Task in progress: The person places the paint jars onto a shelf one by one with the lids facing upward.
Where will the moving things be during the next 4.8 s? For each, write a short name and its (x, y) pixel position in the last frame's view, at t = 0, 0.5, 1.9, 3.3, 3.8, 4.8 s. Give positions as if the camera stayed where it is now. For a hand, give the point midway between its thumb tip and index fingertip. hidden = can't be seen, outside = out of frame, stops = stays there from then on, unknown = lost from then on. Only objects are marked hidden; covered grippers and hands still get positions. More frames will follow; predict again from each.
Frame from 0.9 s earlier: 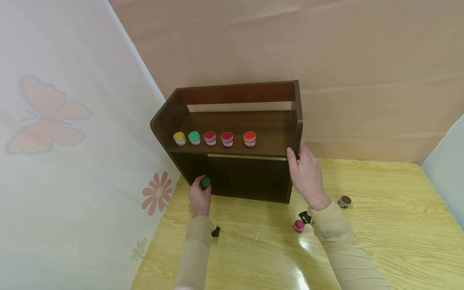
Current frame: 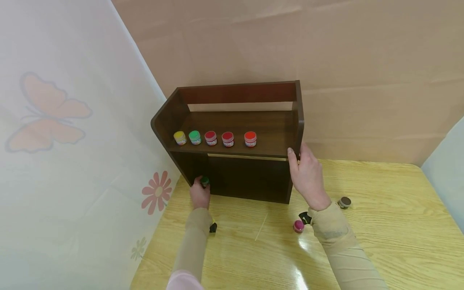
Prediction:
magenta paint jar: (299, 226) (299, 226) (299, 226) (299, 226) (298, 225) (286, 219)
left hand: (207, 182) (206, 183) (221, 175) (291, 214) (305, 226) (295, 223)

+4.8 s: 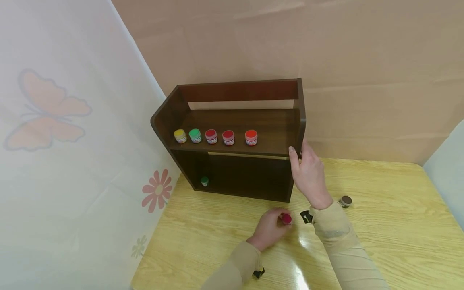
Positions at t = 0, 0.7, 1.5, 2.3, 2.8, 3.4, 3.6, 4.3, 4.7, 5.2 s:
magenta paint jar: (286, 218) (250, 198) (227, 188) (220, 188) (218, 186) (214, 183) stops
left hand: (296, 223) (257, 199) (233, 188) (229, 187) (225, 182) (220, 182) stops

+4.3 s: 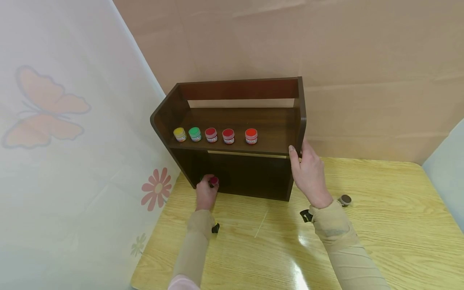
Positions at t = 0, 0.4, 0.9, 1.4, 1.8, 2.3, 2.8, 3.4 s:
left hand: (218, 181) (219, 181) (219, 181) (219, 181) (212, 179) (197, 172) (170, 150) (165, 136)

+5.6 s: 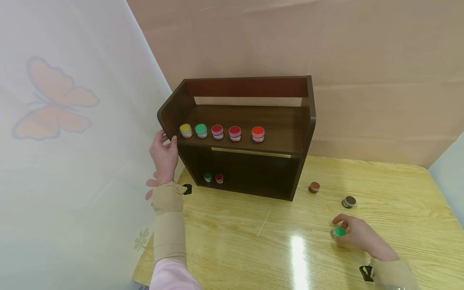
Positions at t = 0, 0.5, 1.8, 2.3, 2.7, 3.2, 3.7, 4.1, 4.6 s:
bright green paint jar: (338, 233) (335, 227) (282, 211) (259, 189) (250, 185) (243, 182) (238, 182) (235, 182) (234, 180)
right hand: (341, 235) (338, 233) (279, 215) (257, 193) (249, 187) (243, 184) (243, 185) (241, 190) (238, 191)

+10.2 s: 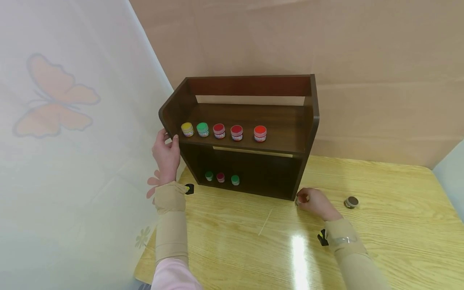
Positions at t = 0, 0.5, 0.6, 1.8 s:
reddish-brown paint jar: (302, 199) (308, 193) (308, 191) (331, 153)
right hand: (303, 202) (311, 194) (312, 193) (335, 152)

